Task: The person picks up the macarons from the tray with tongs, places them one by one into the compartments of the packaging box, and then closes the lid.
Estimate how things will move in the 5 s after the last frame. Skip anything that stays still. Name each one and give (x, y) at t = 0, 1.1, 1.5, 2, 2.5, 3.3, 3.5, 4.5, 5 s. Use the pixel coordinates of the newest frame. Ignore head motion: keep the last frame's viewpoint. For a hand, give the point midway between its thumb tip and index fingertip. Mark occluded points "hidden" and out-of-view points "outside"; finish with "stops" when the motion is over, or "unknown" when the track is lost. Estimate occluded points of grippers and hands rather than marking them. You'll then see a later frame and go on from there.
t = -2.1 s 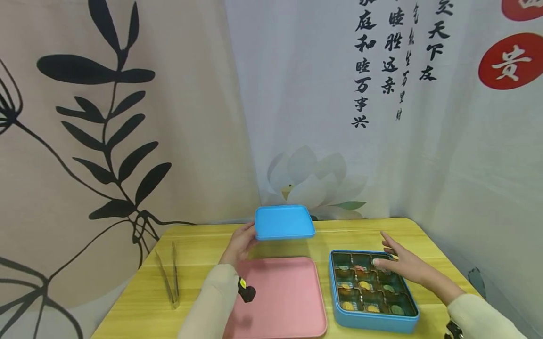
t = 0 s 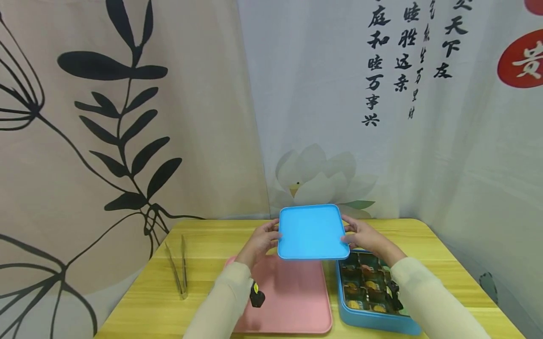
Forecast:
blue square box lid: (312, 232) (314, 235) (314, 235) (312, 232) (314, 230) (314, 222) (313, 221) (313, 220) (316, 223)
right hand: (335, 226) (338, 227) (337, 226) (337, 223) (337, 220) (338, 216) (336, 216) (338, 213) (342, 214)

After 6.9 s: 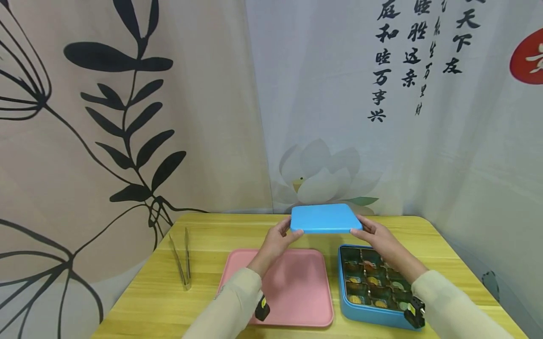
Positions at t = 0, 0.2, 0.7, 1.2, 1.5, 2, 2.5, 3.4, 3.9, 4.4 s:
blue square box lid: (325, 218) (329, 221) (346, 236) (364, 252) (372, 262) (379, 273) stops
left hand: (292, 222) (295, 225) (311, 240) (327, 256) (335, 268) (343, 281) (345, 285) (346, 286) (343, 267) (342, 268)
right hand: (349, 221) (352, 226) (373, 245) (394, 266) (404, 279) (411, 291) (414, 294) (414, 297) (404, 275) (401, 271)

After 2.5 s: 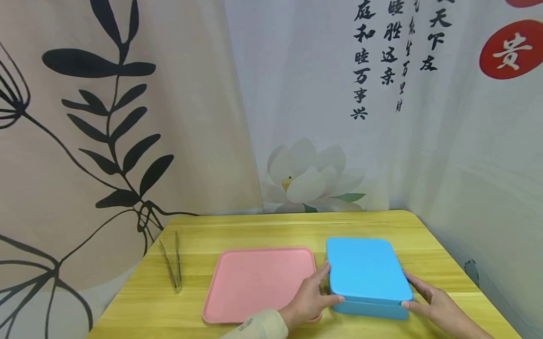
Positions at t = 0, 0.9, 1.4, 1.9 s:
left hand: (332, 279) (332, 281) (330, 262) (329, 263)
right hand: (398, 285) (398, 287) (388, 267) (385, 263)

